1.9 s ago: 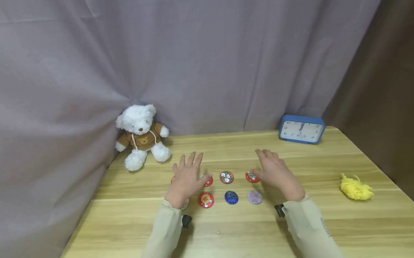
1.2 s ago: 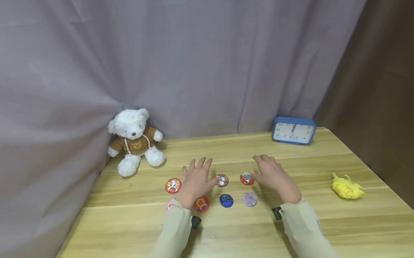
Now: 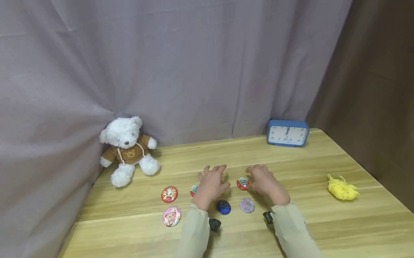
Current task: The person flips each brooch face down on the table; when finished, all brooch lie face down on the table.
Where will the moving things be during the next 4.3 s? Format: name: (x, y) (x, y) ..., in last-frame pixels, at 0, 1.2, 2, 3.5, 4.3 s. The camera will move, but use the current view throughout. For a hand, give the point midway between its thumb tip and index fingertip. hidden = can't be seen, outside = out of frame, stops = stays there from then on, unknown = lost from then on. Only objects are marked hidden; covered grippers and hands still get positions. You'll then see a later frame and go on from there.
left hand: (235, 174) (244, 186) (244, 183) (245, 182) (247, 185)

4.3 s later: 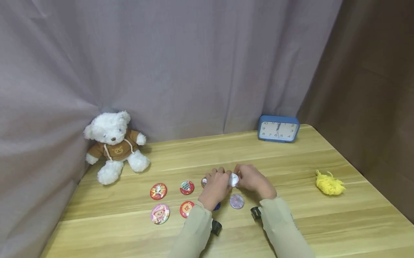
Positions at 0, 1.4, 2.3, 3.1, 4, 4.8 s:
left hand: (237, 181) (233, 184) (214, 183) (211, 187) (215, 178) (212, 172)
right hand: (242, 181) (241, 179) (220, 179) (218, 186) (219, 179) (219, 175)

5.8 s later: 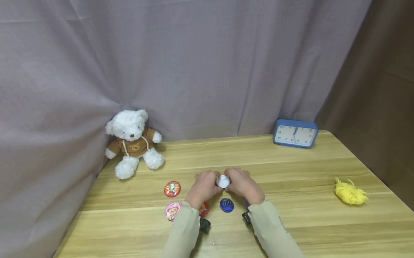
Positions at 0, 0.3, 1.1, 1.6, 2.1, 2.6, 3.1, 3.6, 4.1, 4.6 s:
red brooch with striped tree design: hidden hidden hidden hidden (201, 186) (200, 186) (200, 186) (200, 184) (199, 178) (198, 178)
left hand: (228, 185) (229, 187) (228, 186) (222, 182) (208, 184) (204, 189) (205, 191) (206, 186) (203, 178) (202, 178)
right hand: (232, 185) (233, 187) (235, 187) (225, 180) (213, 185) (211, 187) (210, 189) (211, 187) (210, 179) (209, 177)

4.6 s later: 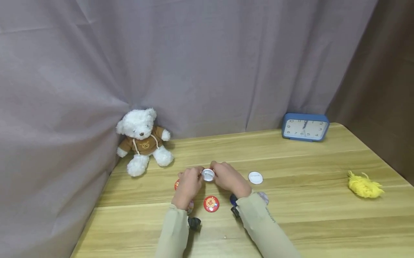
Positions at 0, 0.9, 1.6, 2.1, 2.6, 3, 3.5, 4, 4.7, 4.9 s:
left hand: (211, 174) (214, 177) (214, 181) (212, 185) (213, 185) (207, 181) (194, 180) (187, 185) (187, 190) (187, 189)
right hand: (218, 173) (217, 177) (220, 180) (221, 181) (218, 180) (210, 180) (198, 183) (194, 188) stops

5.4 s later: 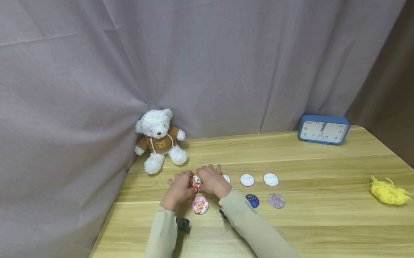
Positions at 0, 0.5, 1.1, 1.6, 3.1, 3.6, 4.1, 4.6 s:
left hand: (202, 183) (203, 181) (203, 178) (202, 174) (200, 179) (200, 180) (198, 180) (199, 195)
right hand: (206, 184) (207, 184) (206, 177) (207, 175) (210, 186) (211, 186) (211, 185) (212, 197)

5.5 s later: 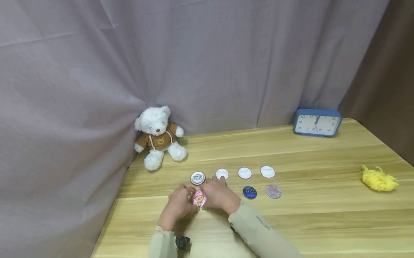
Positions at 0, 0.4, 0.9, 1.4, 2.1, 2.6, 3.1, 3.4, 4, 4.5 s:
pink cartoon brooch: (199, 199) (198, 199) (198, 199) (198, 196) (197, 192) (196, 187) (197, 189) (197, 190) (198, 194) (198, 196)
left hand: (204, 201) (205, 203) (204, 205) (204, 202) (204, 195) (199, 188) (200, 184) (199, 184) (200, 192) (205, 198)
right hand: (210, 200) (212, 202) (209, 203) (209, 200) (208, 196) (209, 188) (208, 188) (205, 188) (207, 197) (207, 197)

